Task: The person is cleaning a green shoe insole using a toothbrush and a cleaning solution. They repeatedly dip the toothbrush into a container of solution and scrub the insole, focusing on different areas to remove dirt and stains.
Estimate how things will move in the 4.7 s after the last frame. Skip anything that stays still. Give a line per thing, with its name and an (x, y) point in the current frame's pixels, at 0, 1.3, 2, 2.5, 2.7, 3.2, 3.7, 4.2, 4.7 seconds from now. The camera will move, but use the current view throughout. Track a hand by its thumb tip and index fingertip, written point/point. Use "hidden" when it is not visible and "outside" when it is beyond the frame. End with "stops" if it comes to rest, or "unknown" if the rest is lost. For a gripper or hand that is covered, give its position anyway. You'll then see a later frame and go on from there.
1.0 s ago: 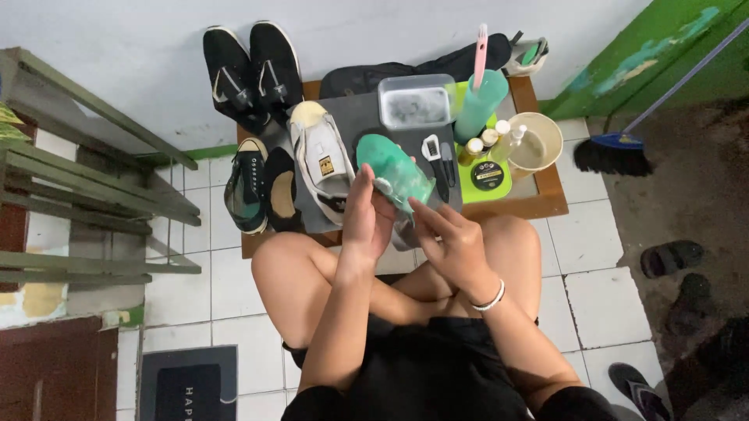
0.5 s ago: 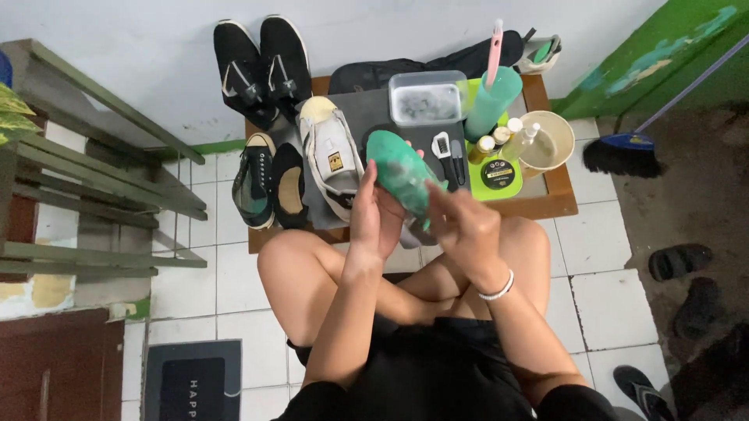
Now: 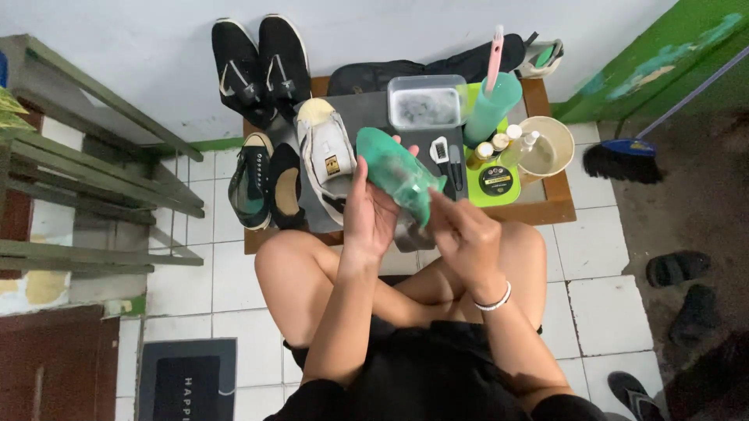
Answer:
green shoe insole: (397, 171) (393, 181) (380, 189) (388, 187) (396, 182) (393, 180) (405, 171) (398, 172) (403, 188)
clear white toothbrush: (424, 191) (426, 196) (428, 207) (430, 208) (427, 186) (427, 199) (424, 203) (427, 191) (429, 210)
left hand: (359, 158)/(392, 144) (359, 163)/(378, 147) (344, 158)/(364, 150) (353, 161)/(374, 152) (372, 167)/(391, 160) (360, 159)/(380, 150) (379, 147)/(394, 144) (371, 149)/(389, 140) (383, 168)/(400, 159)
right hand: (439, 207)/(429, 194) (438, 207)/(433, 196) (445, 220)/(439, 209) (448, 222)/(439, 213) (442, 202)/(435, 190) (439, 215)/(434, 202) (429, 213)/(423, 205) (435, 202)/(433, 209) (432, 221)/(433, 228)

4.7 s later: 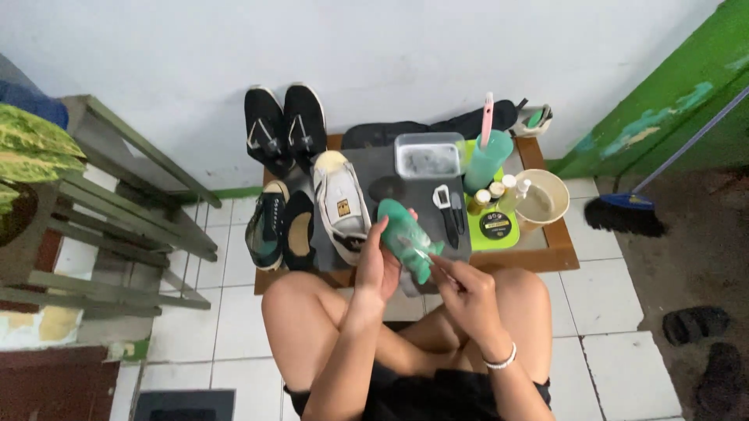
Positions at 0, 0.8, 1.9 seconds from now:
green shoe insole: (406, 237) (404, 202) (393, 216)
clear white toothbrush: (428, 257) (432, 234) (446, 223)
left hand: (387, 219)/(403, 211) (373, 197)/(392, 182) (347, 205)/(373, 194)
right hand: (432, 267)/(432, 274) (441, 247)/(435, 242) (457, 239)/(452, 229)

